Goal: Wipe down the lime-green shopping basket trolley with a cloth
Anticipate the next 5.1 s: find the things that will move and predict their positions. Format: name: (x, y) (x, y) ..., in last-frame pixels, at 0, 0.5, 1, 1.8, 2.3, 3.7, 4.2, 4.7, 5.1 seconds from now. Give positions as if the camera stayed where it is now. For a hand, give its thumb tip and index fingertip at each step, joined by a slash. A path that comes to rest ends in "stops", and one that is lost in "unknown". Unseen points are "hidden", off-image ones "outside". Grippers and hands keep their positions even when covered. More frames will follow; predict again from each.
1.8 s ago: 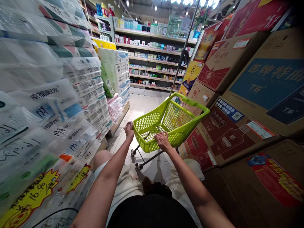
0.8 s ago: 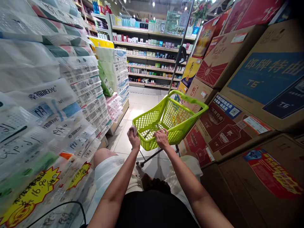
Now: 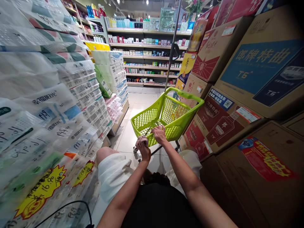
lime-green shopping trolley: (163, 120) (163, 121) (162, 124) (158, 122) (155, 122) (151, 123) stops
small pinkish-grey cloth: (142, 141) (143, 145) (134, 135) (135, 136) (142, 137) (148, 140) (148, 134) (144, 133) (138, 123)
left hand: (145, 147)/(145, 142) (143, 150)/(145, 144) (136, 141)/(138, 135) (135, 142)/(139, 135) (140, 144)/(144, 137) (145, 147)/(150, 139) (146, 140)/(153, 134) (141, 140)/(146, 132) (138, 131)/(143, 124)
right hand: (153, 129)/(150, 134) (153, 127)/(149, 135) (159, 130)/(156, 139) (149, 143)/(151, 144) (160, 141)/(161, 145) (169, 137)/(169, 143) (172, 137)/(171, 144) (168, 137)/(167, 142) (156, 147)/(153, 146)

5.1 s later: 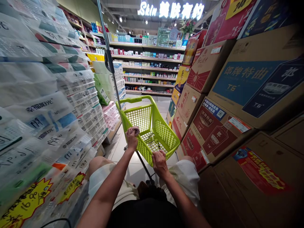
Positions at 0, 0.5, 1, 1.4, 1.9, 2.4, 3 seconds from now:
small pinkish-grey cloth: (134, 131) (135, 129) (133, 126) (119, 119) (131, 131) (138, 140) (150, 149)
left hand: (135, 139)/(139, 132) (135, 136)/(141, 130) (133, 132)/(138, 127) (124, 126)/(123, 119) (133, 137)/(133, 129) (139, 145)/(139, 136) (151, 154)/(152, 149)
right hand: (153, 156)/(150, 155) (161, 149)/(161, 152) (153, 147)/(155, 144) (153, 148)/(155, 144) (153, 148)/(155, 144) (153, 148)/(153, 143) (168, 141)/(161, 140)

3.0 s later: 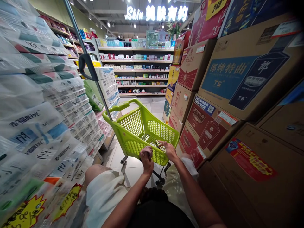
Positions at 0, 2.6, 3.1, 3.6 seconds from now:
small pinkish-grey cloth: (147, 151) (125, 134) hidden hidden
left hand: (149, 156)/(149, 152) (126, 134)/(127, 132) unknown
right hand: (165, 141)/(158, 141) (153, 147)/(152, 154) (157, 148)/(158, 155) (158, 149)/(160, 156)

